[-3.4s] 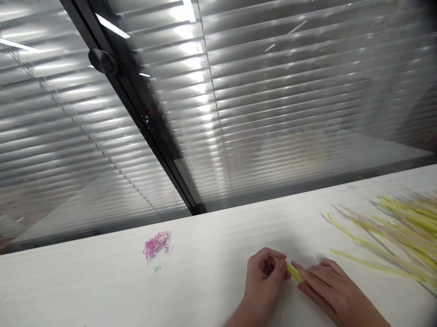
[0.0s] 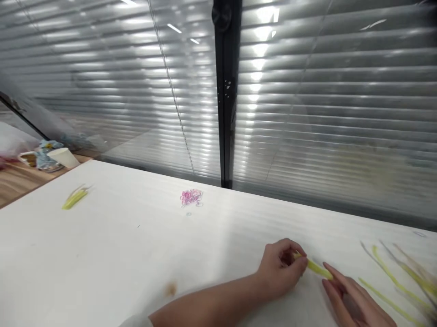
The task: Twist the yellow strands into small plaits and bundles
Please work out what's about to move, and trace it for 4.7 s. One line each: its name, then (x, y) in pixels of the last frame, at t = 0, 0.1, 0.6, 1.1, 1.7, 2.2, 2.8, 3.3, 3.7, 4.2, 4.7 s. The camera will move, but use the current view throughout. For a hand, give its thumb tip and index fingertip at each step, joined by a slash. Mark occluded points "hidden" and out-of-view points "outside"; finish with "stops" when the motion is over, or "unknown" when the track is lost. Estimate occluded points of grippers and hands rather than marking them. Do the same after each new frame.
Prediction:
small bunch of yellow and beige strands: hidden hidden hidden hidden hidden hidden outside outside outside outside (367, 319)
left hand: (309, 261)/(306, 259) (309, 260)/(304, 258) (319, 272)/(311, 267) (316, 267)/(308, 257) unknown
right hand: (327, 292)/(324, 269) (328, 290)/(325, 268) (335, 273)/(325, 261) (341, 278)/(329, 262) (357, 280)/(343, 263) (362, 276)/(348, 260) (407, 291)/outside (427, 310)/(402, 297) (345, 290)/(334, 273) (400, 324)/(383, 304) outside/(433, 310)

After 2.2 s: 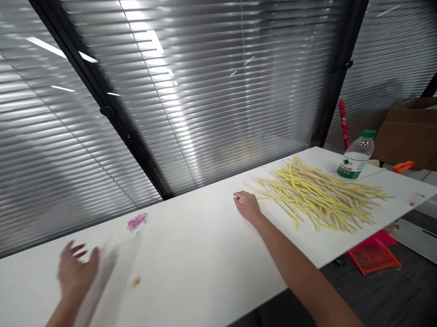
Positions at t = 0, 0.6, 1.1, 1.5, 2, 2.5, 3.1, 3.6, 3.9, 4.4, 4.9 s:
small bunch of yellow and beige strands: hidden (269, 197) (268, 196) (247, 209) (250, 209) (244, 214) (219, 221) (218, 225) (217, 226) (220, 226) (221, 229)
left hand: (96, 252)/(75, 248) (236, 202)/(232, 191) (236, 206)/(236, 193) (239, 215)/(240, 192) (241, 212)/(246, 193) (230, 212)/(232, 211) (207, 222)/(208, 219) (205, 231)/(204, 221) (205, 231)/(204, 220) (210, 230)/(209, 218) (212, 232)/(211, 219)
right hand: (237, 198)/(233, 196) (254, 193)/(260, 179) (261, 196)/(257, 197) (235, 210)/(231, 206) (247, 205)/(243, 203) (263, 195)/(262, 194) (267, 213)/(264, 209) (268, 211)/(262, 214) (266, 211)/(260, 215) (268, 220)/(263, 222) (261, 230)/(261, 223)

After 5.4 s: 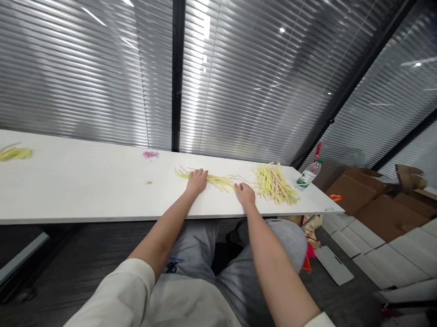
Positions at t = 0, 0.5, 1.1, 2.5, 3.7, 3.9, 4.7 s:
left hand: (205, 178)/(208, 173) (212, 180)/(213, 180) (221, 186)/(219, 185) (215, 192)/(215, 187) (213, 191)/(210, 191) (213, 191)/(210, 191) unknown
right hand: (236, 184)/(238, 188) (237, 186)/(237, 187) (233, 188)/(230, 188) (214, 189)/(213, 188) (213, 191)/(212, 192) (213, 191)/(212, 192) (212, 195)/(210, 195)

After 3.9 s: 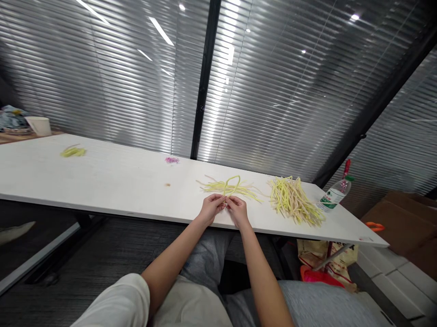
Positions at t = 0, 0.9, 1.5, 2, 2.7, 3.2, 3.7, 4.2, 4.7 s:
single yellow strand: (231, 183) (233, 183) (240, 194) (239, 195) (239, 195) (241, 199) (241, 200) (241, 200) (243, 205)

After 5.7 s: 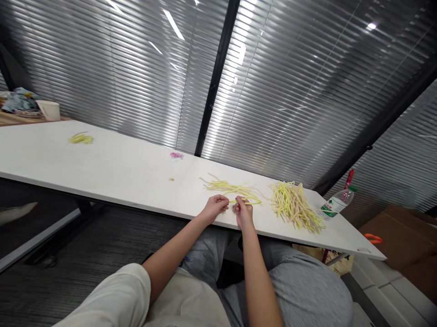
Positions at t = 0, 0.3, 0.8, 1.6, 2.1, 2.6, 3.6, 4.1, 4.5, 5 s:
right hand: (237, 197)/(238, 198) (238, 196)/(239, 198) (240, 196)/(241, 200) (241, 196)/(242, 200) (244, 198)/(245, 201) (247, 199)/(248, 201) (241, 200)/(244, 203) (242, 198)/(244, 201) (243, 197)/(246, 206) (245, 196)/(246, 205)

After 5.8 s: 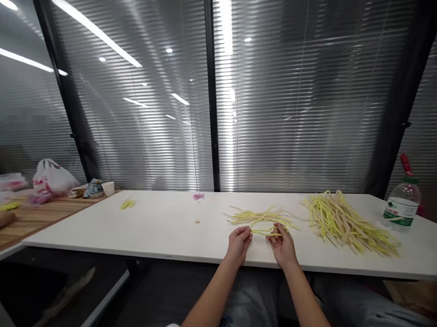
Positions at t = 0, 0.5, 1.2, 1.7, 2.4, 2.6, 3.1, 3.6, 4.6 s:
single yellow strand: (264, 233) (259, 227) (261, 229) (261, 227) (264, 232) (268, 233) (258, 230) (258, 229) (254, 230)
right hand: (277, 224)/(275, 224) (272, 226)/(272, 221) (274, 225)/(276, 231) (277, 220)/(275, 223) (285, 226)/(280, 234) (282, 225)/(280, 234) (268, 222)/(265, 227) (267, 223)/(266, 228) (258, 226)/(257, 223)

